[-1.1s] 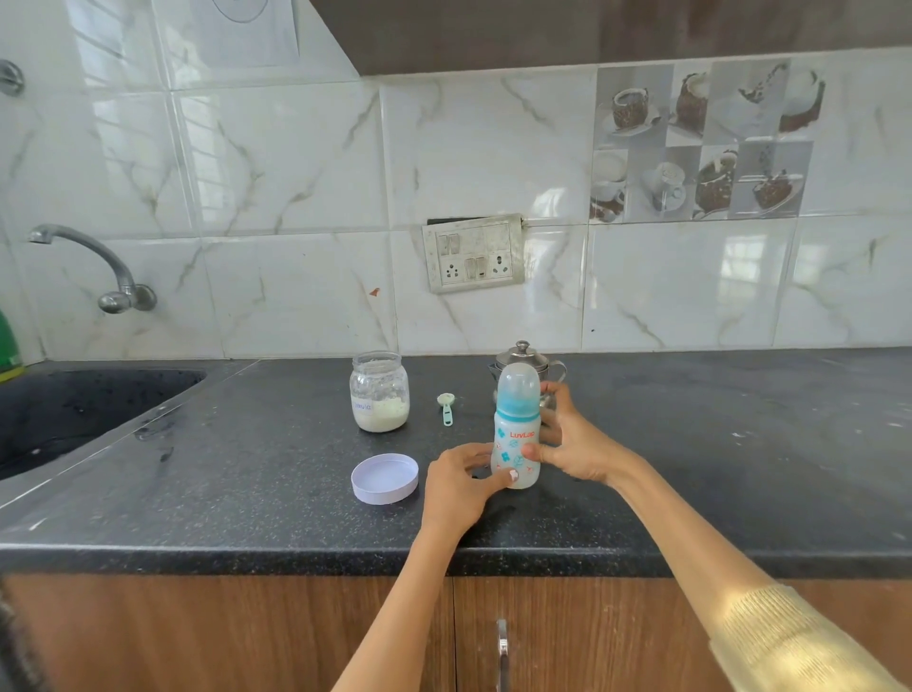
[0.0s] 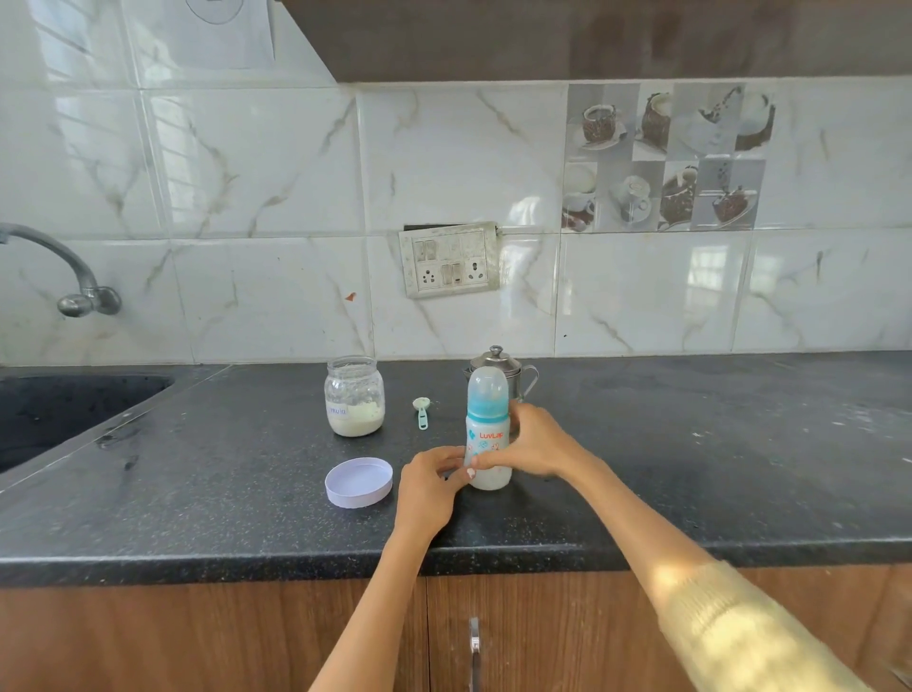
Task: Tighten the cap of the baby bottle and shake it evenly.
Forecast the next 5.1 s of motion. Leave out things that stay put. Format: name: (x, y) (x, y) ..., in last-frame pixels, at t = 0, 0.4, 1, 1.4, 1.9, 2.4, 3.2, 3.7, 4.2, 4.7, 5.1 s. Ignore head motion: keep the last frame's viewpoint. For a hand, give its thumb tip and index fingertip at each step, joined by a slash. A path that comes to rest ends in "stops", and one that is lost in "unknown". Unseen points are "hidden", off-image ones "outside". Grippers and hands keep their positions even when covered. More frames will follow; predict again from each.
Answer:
baby bottle with teal collar: (487, 428) (511, 358) (490, 385) (486, 398) (494, 401) (493, 400) (492, 425) (490, 427) (490, 426) (535, 410) (574, 382)
left hand: (472, 466)/(464, 443) (464, 462)/(458, 444) (470, 468)/(456, 444) (472, 468)/(457, 443) (473, 471)/(455, 444) (476, 470)/(454, 441) (477, 471)/(459, 441) (480, 472)/(472, 443) (479, 470)/(470, 443) (479, 483)/(464, 448) (478, 484)/(471, 457)
right hand: (472, 464)/(478, 421) (480, 391)/(499, 360) (472, 410)/(482, 380) (474, 413)/(482, 381) (484, 415)/(492, 386) (488, 415)/(487, 387) (493, 443)/(492, 414) (495, 466)/(499, 431) (487, 472)/(500, 428) (535, 451)/(542, 418) (574, 420)/(581, 395)

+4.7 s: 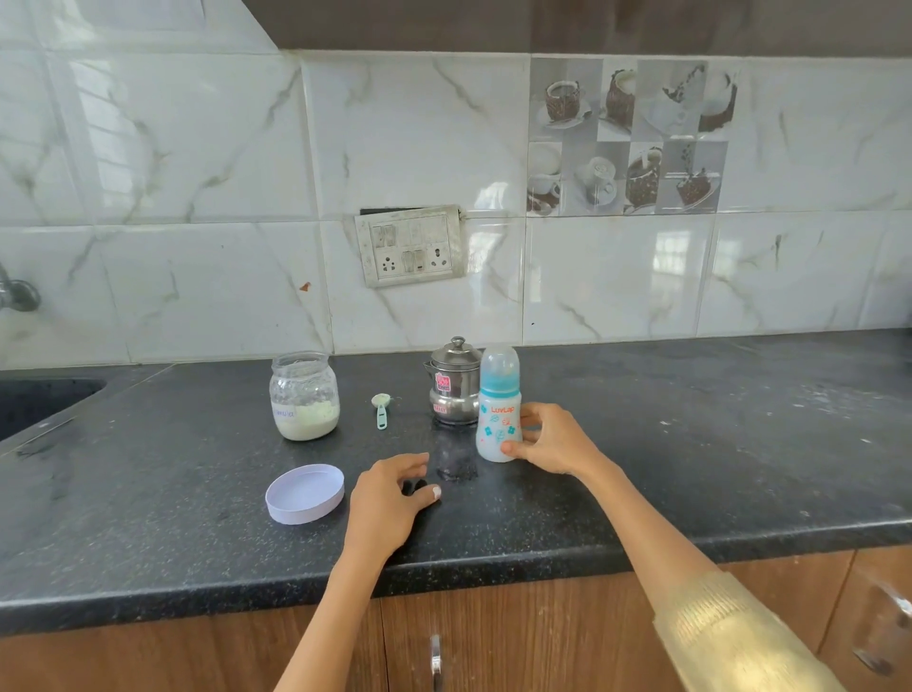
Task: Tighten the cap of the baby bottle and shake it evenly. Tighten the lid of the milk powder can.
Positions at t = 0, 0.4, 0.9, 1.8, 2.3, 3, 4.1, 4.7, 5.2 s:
baby bottle with teal collar: (499, 404) (541, 373) stops
lavender jar lid: (305, 494) (305, 494) (305, 494) (309, 489) (321, 391) (315, 342) (299, 361) stops
left hand: (439, 486)/(424, 448) (439, 487)/(432, 458) (440, 486)/(431, 460) (356, 504)/(242, 474) (342, 388)/(304, 409) (325, 425)/(249, 398) (333, 415)/(288, 406) stops
right hand: (500, 448)/(508, 412) (541, 412)/(548, 385) (547, 410)/(567, 382) (348, 506)/(367, 450) (304, 443)/(330, 385) (320, 370)/(305, 321) (301, 380)/(279, 357) (271, 367)/(281, 338) (279, 360)/(274, 314)

